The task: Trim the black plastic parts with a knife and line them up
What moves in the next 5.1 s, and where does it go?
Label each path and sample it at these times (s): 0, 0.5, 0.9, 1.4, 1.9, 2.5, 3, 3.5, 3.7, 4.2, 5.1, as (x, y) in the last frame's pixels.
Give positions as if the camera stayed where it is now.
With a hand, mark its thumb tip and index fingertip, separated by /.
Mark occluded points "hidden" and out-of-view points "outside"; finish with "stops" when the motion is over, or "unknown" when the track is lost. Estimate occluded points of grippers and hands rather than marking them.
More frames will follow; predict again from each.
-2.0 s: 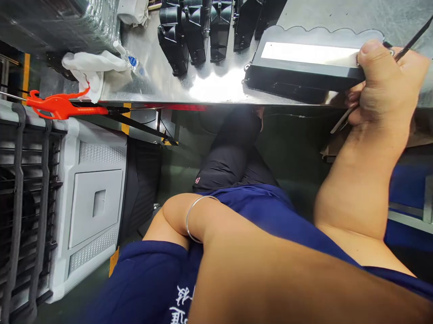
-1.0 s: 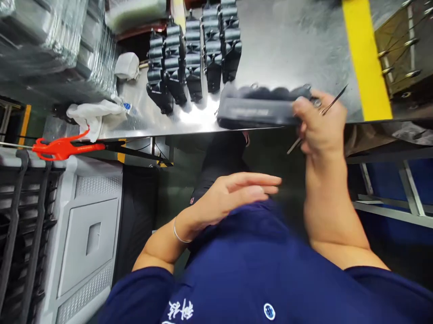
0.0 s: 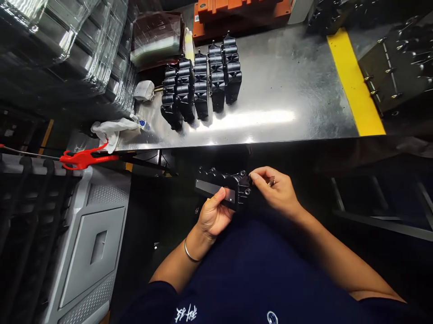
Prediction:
black plastic part with scalloped edge: (222, 187) (227, 193) (227, 192) (231, 196) (239, 200) (219, 183) (229, 186) (224, 188) (225, 189) (221, 188) (201, 186)
slim trimming knife: (267, 182) (271, 199) (273, 192) (284, 174) (291, 181) (266, 182) (266, 184) (270, 187) (272, 190) (277, 180) (268, 196)
left hand: (225, 186)/(224, 189) (229, 204)/(236, 200) (229, 196)/(232, 197) (229, 195)/(230, 195) (236, 200)/(239, 200) (222, 187)/(222, 187) (225, 188)/(226, 187) (223, 190)/(225, 188) (226, 190)/(227, 193) (231, 202)/(232, 210) (228, 198)/(230, 196)
right hand: (250, 173)/(253, 176) (252, 220)/(261, 206) (250, 201)/(264, 198) (259, 186)/(267, 187) (269, 199)/(288, 201) (254, 177)/(247, 184) (263, 173)/(253, 182) (257, 189)/(247, 190) (259, 190)/(249, 193) (265, 173)/(256, 177) (253, 196)/(252, 207)

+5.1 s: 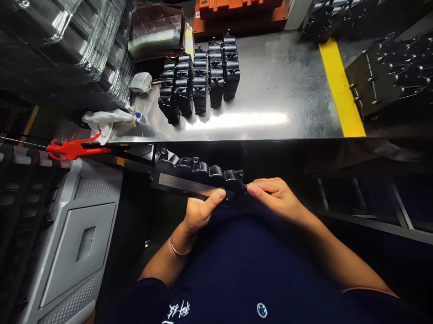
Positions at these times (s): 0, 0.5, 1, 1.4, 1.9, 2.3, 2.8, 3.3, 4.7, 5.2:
black plastic part with scalloped edge: (198, 178) (198, 177) (204, 177) (205, 177) (217, 180) (225, 182) (226, 181) (230, 183) (233, 196) (235, 197)
slim trimming knife: (261, 189) (263, 190) (276, 171) (275, 181) (283, 192) (283, 177) (281, 178) (276, 183) (258, 183) (267, 187)
left hand: (224, 190)/(225, 189) (224, 192)/(227, 192) (226, 186)/(225, 189) (227, 183)/(227, 180) (229, 188)/(231, 190) (230, 187)/(233, 186) (231, 186)/(233, 185) (222, 181)/(228, 183) (230, 182)/(221, 192) (231, 184)/(223, 194)
right hand: (248, 189)/(246, 200) (250, 190)/(248, 201) (262, 168)/(261, 164) (250, 179)/(250, 185) (256, 210)/(268, 210) (250, 202)/(270, 194) (250, 202)/(270, 194) (249, 198)/(239, 186) (247, 185)/(254, 198) (255, 191)/(262, 205)

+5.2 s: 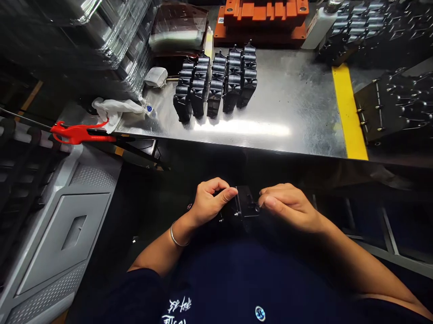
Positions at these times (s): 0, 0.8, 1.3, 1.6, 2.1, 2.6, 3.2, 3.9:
black plastic part with scalloped edge: (240, 203) (243, 205) (240, 202) (240, 201) (242, 200) (231, 198) (232, 199) (238, 194)
left hand: (239, 190)/(227, 199) (243, 190)/(230, 198) (239, 185)/(229, 194) (238, 183)/(229, 194) (238, 179)/(230, 191) (232, 171)/(230, 186) (232, 172)/(230, 188) (232, 174)/(227, 186)
right hand: (262, 200)/(267, 215) (263, 228)/(266, 216) (249, 213)/(271, 209) (250, 209)/(270, 206) (260, 214)/(273, 217) (257, 185)/(258, 188) (258, 185)/(260, 189) (259, 196)/(263, 206)

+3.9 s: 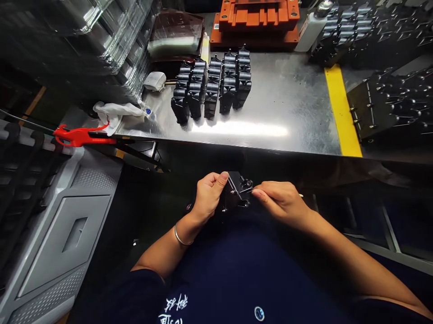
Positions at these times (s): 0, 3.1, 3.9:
black plastic part with scalloped edge: (235, 192) hidden (275, 65)
slim trimming knife: (272, 192) hidden (307, 108)
left hand: (228, 172)/(224, 185) (210, 74)/(199, 76) (207, 142)/(210, 130)

